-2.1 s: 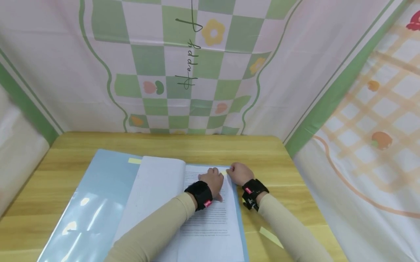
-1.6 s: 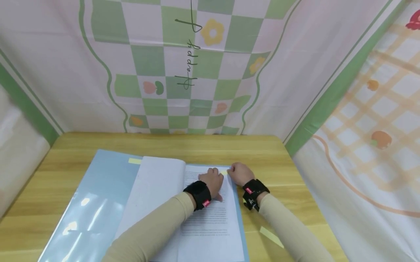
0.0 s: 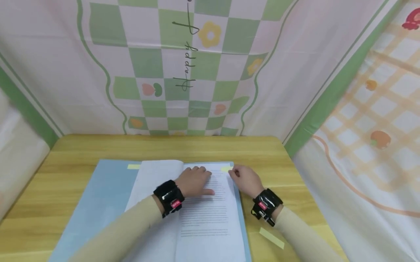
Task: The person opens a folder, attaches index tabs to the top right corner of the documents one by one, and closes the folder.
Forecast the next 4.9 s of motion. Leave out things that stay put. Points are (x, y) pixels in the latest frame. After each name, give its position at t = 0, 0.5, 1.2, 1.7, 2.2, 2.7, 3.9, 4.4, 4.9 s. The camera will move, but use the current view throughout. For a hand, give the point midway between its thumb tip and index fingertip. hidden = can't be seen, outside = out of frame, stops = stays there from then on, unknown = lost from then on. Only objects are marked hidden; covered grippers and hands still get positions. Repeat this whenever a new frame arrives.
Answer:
printed paper sheet: (148, 195) (148, 195) (148, 195) (148, 195) (148, 195) (157, 207) (158, 202) (155, 204) (155, 206)
left hand: (219, 186) (190, 182) (115, 216) (110, 227) stops
right hand: (238, 176) (218, 192) (162, 251) outside outside outside outside outside outside

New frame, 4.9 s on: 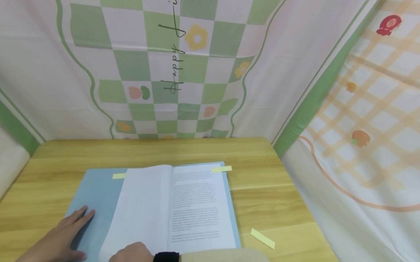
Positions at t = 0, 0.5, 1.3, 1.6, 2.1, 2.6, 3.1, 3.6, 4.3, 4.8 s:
printed paper sheet: (140, 213) (140, 212) (146, 207) (152, 207) (170, 209) (188, 208) (195, 212) (196, 214) stops
right hand: outside outside outside outside (189, 254) (200, 257) (216, 254) (217, 252) (236, 236) (240, 224)

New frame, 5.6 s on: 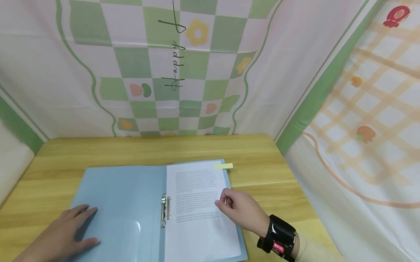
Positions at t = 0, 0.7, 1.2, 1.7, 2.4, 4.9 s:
left hand: (103, 227) (98, 221) (56, 194) (28, 201) (36, 208) unknown
right hand: (225, 207) (196, 204) (188, 201) (176, 208) (171, 211) (166, 200)

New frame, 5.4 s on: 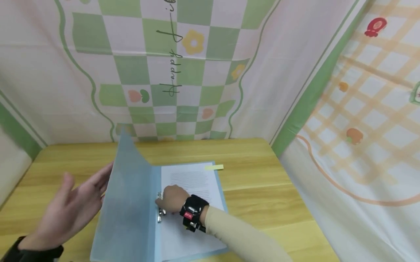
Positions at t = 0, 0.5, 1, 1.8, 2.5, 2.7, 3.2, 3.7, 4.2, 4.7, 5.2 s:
light blue folder: (144, 205) (152, 205) (154, 205) (185, 204) (205, 205) (205, 207) (204, 209) stops
left hand: (98, 168) (105, 168) (108, 167) (169, 179) (202, 207) (204, 209) unknown
right hand: (167, 206) (219, 186) (237, 194) (237, 189) (239, 185) (240, 185) (238, 196) (237, 197) (234, 198) (235, 196) (236, 190)

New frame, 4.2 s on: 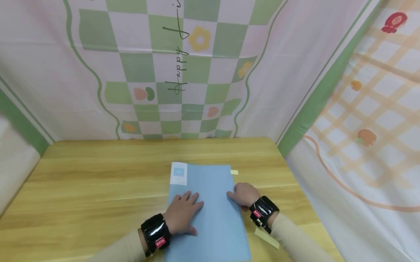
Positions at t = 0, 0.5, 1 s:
left hand: (208, 221) (210, 218) (213, 211)
right hand: (239, 198) (240, 196) (241, 190)

